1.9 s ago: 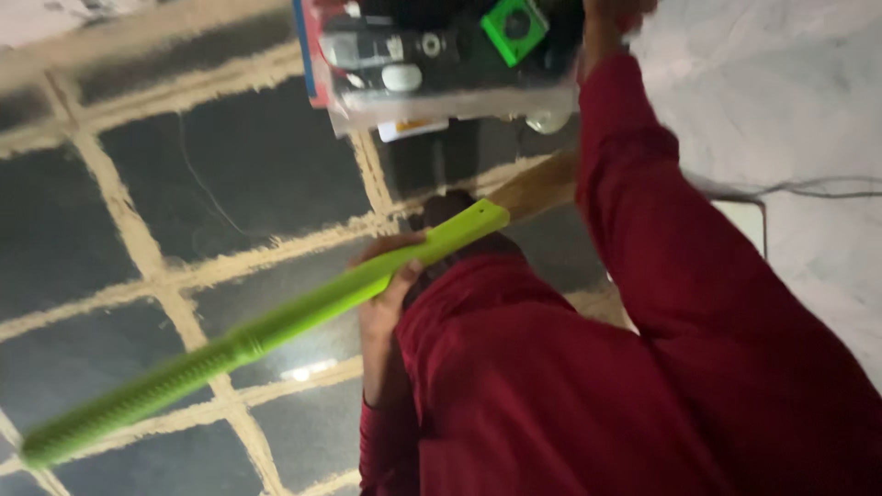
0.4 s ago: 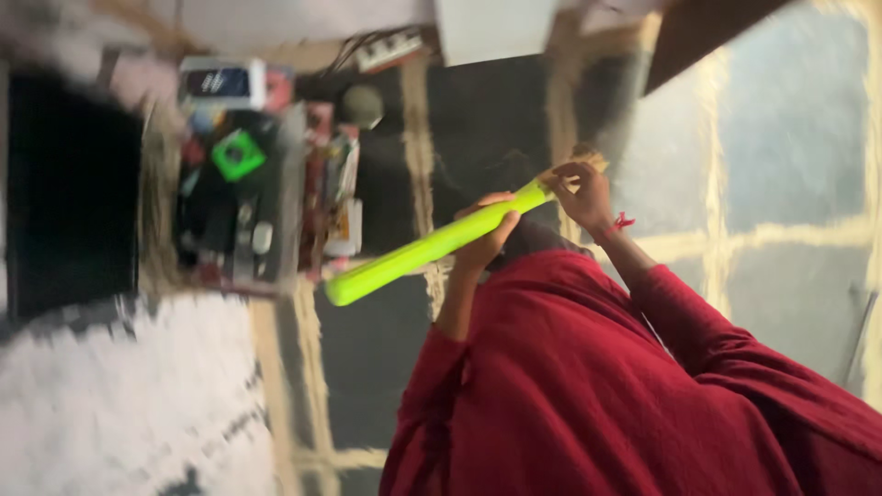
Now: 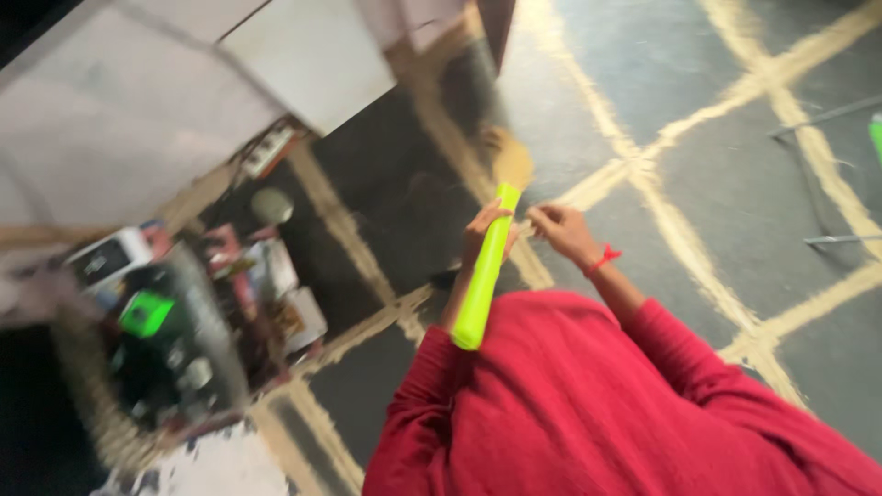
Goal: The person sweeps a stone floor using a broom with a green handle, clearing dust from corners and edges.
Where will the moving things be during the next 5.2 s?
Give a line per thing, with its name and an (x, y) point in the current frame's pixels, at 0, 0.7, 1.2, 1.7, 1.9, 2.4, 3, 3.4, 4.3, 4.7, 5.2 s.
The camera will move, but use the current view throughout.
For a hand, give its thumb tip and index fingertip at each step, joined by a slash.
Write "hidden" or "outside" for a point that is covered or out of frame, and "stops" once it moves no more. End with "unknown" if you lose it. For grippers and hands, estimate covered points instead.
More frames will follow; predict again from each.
grass broom with green handle: (503, 209) (695, 138) outside outside outside outside outside outside outside outside outside
left hand: (514, 228)/(510, 214) (677, 180)/(685, 153) (748, 48)/(734, 62) outside outside outside outside outside outside outside outside
right hand: (533, 216)/(530, 219) (711, 215)/(705, 213) (737, 58)/(728, 57) outside outside outside outside outside outside outside outside

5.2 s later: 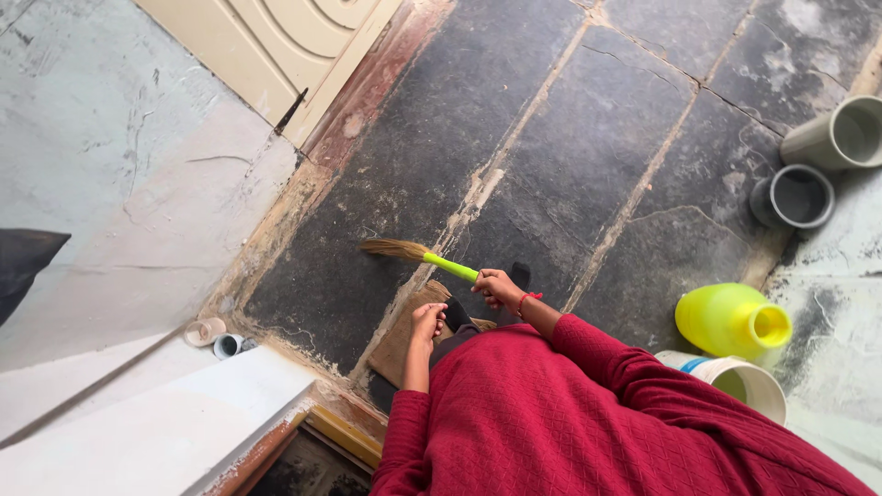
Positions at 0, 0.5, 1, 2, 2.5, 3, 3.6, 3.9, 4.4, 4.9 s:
grass broom with green handle: (436, 260) (442, 252) (481, 209) (411, 272) (426, 229) (384, 237) (367, 279) (419, 211) (361, 236) (357, 261)
left hand: (445, 300)/(448, 304) (490, 265)/(494, 271) (506, 248)/(509, 251) (455, 281)/(461, 281) (408, 305)/(414, 307) (396, 301)/(402, 300) (384, 315)/(391, 313) (380, 305)/(387, 303) stops
right hand: (475, 288)/(482, 287) (503, 283)/(513, 281) (526, 242)/(529, 241) (465, 276)/(468, 275) (455, 234)/(463, 243) (432, 273)/(441, 266) (414, 279)/(423, 270) (447, 237)/(449, 234) (415, 271)/(415, 267) (408, 265)/(408, 262)

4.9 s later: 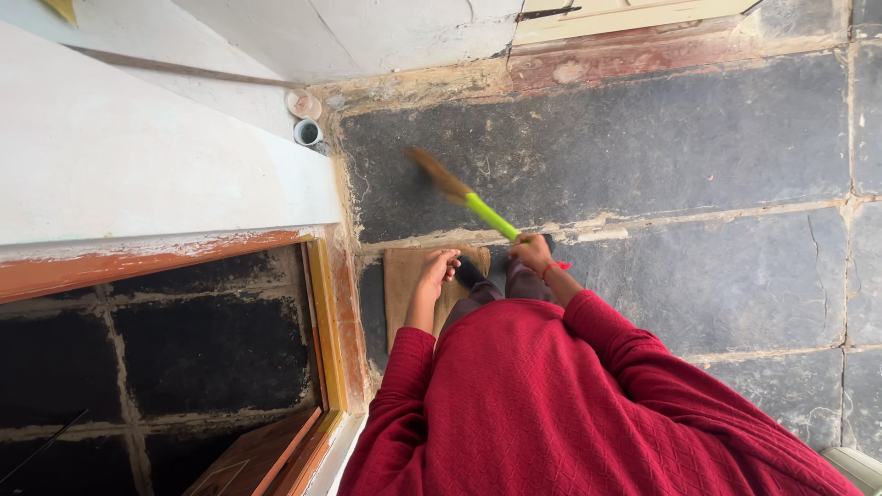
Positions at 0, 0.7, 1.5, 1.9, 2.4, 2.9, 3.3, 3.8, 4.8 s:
grass broom with green handle: (477, 205) (587, 194) (561, 193) (654, 188) (534, 153) (431, 118) (510, 113) (630, 136) (606, 151)
left hand: (455, 249)/(460, 252) (489, 240)/(492, 245) (488, 249)/(489, 252) (546, 222)/(544, 228) (547, 189)/(545, 193) (446, 156)/(444, 155) (510, 152)/(507, 151) (568, 162)/(565, 163) (566, 152)/(567, 162)
right hand: (508, 251)/(510, 248) (564, 252)/(570, 251) (571, 242)/(580, 242) (602, 245)/(614, 239) (568, 223)/(566, 194) (606, 220)/(603, 218) (579, 220)/(577, 220) (580, 204)/(571, 207) (608, 197)/(598, 215)

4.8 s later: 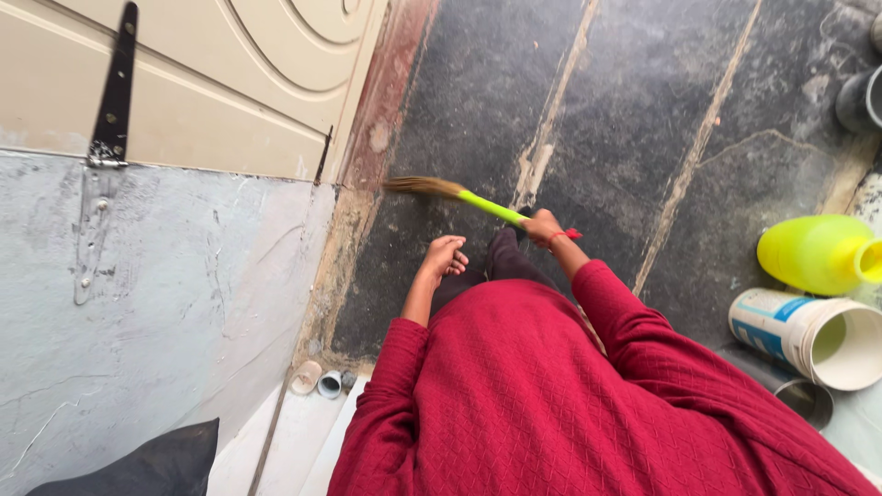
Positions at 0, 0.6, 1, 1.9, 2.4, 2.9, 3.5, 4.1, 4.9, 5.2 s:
grass broom with green handle: (473, 198) (507, 163) (456, 215) (546, 159) (624, 114) (638, 149) (573, 172) (587, 123) (581, 171) (591, 115)
left hand: (458, 241)/(466, 239) (453, 232)/(457, 234) (456, 231)/(463, 231) (492, 189)/(499, 190) (511, 160)/(517, 163) (529, 107)/(530, 114) (518, 94)/(515, 100) (520, 94)/(516, 99) (533, 92)/(527, 95) (537, 103)/(531, 107)
right hand: (515, 217)/(527, 232) (539, 222)/(545, 229) (512, 226)/(505, 231) (576, 213)/(595, 220) (606, 171)/(618, 186) (596, 193)/(597, 207) (519, 177)/(528, 174) (515, 178)/(523, 177) (529, 178)/(537, 175) (540, 165)/(547, 162)

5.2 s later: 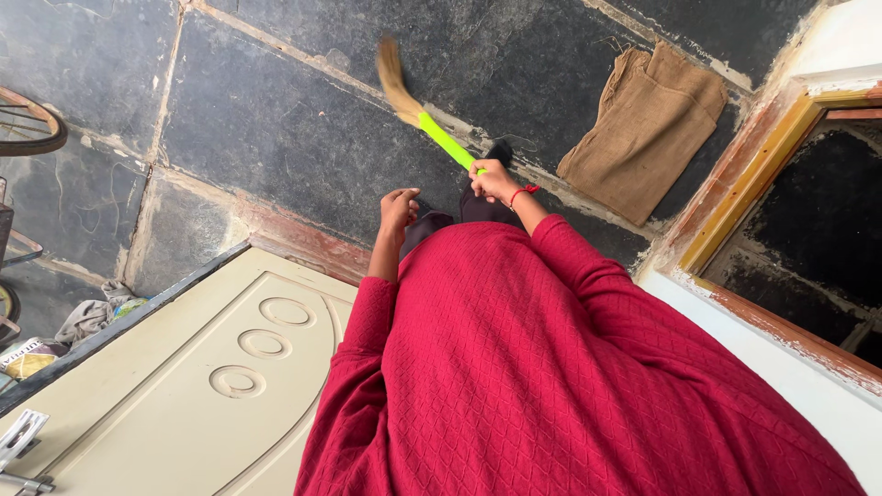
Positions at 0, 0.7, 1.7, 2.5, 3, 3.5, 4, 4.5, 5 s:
grass broom with green handle: (431, 128) (573, 91) (419, 21) (496, 38) outside outside outside (682, 0) outside
left hand: (416, 190)/(418, 193) (467, 147)/(466, 150) (462, 71)/(459, 74) (457, 68)/(457, 57) outside (501, 30)/(493, 41) (581, 39)/(576, 51) outside outside
right hand: (476, 188)/(474, 182) (551, 138)/(563, 136) (473, 98)/(474, 85) (506, 131)/(503, 133) (492, 56)/(489, 61) outside/(478, 26) (597, 55)/(591, 60) (617, 60)/(623, 64) (595, 9)/(585, 17)

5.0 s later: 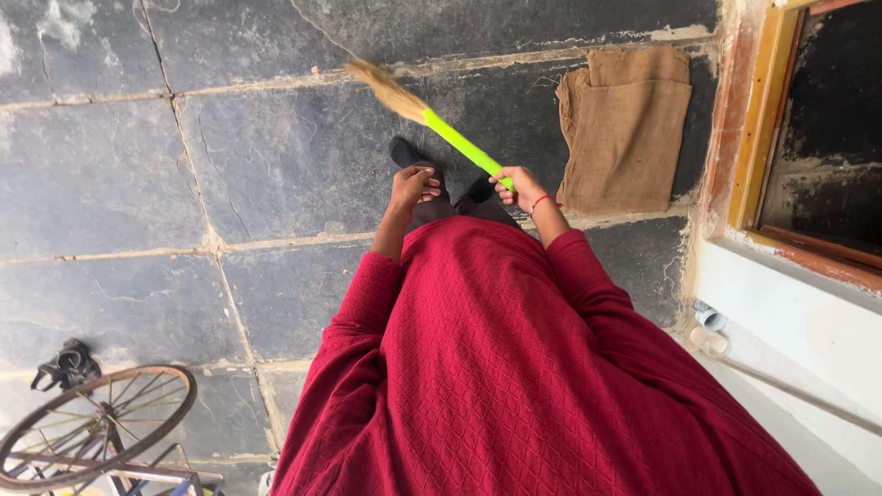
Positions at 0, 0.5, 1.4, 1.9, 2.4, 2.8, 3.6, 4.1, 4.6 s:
grass broom with green handle: (437, 124) (573, 82) (392, 74) outside outside (397, 19) outside (392, 16) (262, 38)
left hand: (429, 169)/(432, 170) (439, 162)/(442, 165) (374, 130)/(380, 130) (395, 82)/(400, 86) (417, 75)/(422, 79) (421, 103)/(426, 102) (424, 83)/(429, 83) (371, 78)/(377, 79) (306, 96)/(313, 95)
right hand: (497, 174)/(494, 180) (581, 155)/(582, 148) (429, 135)/(427, 129) (527, 51)/(534, 56) (549, 4)/(555, 14) (448, 51)/(462, 52) outside (415, 53)/(425, 53) (325, 29)/(334, 29)

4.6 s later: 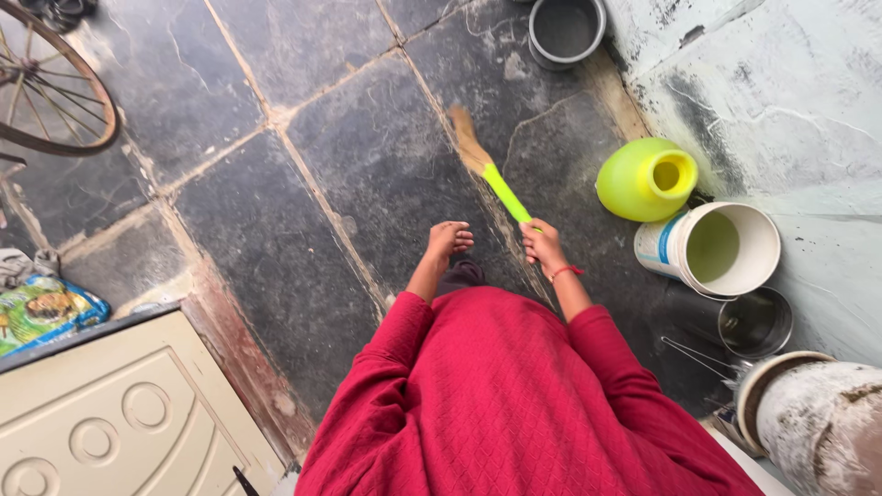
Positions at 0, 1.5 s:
grass broom with green handle: (495, 179) (502, 136)
left hand: (466, 222)/(468, 224) (511, 192)/(514, 193)
right hand: (523, 225)/(526, 233) (562, 155)/(576, 155)

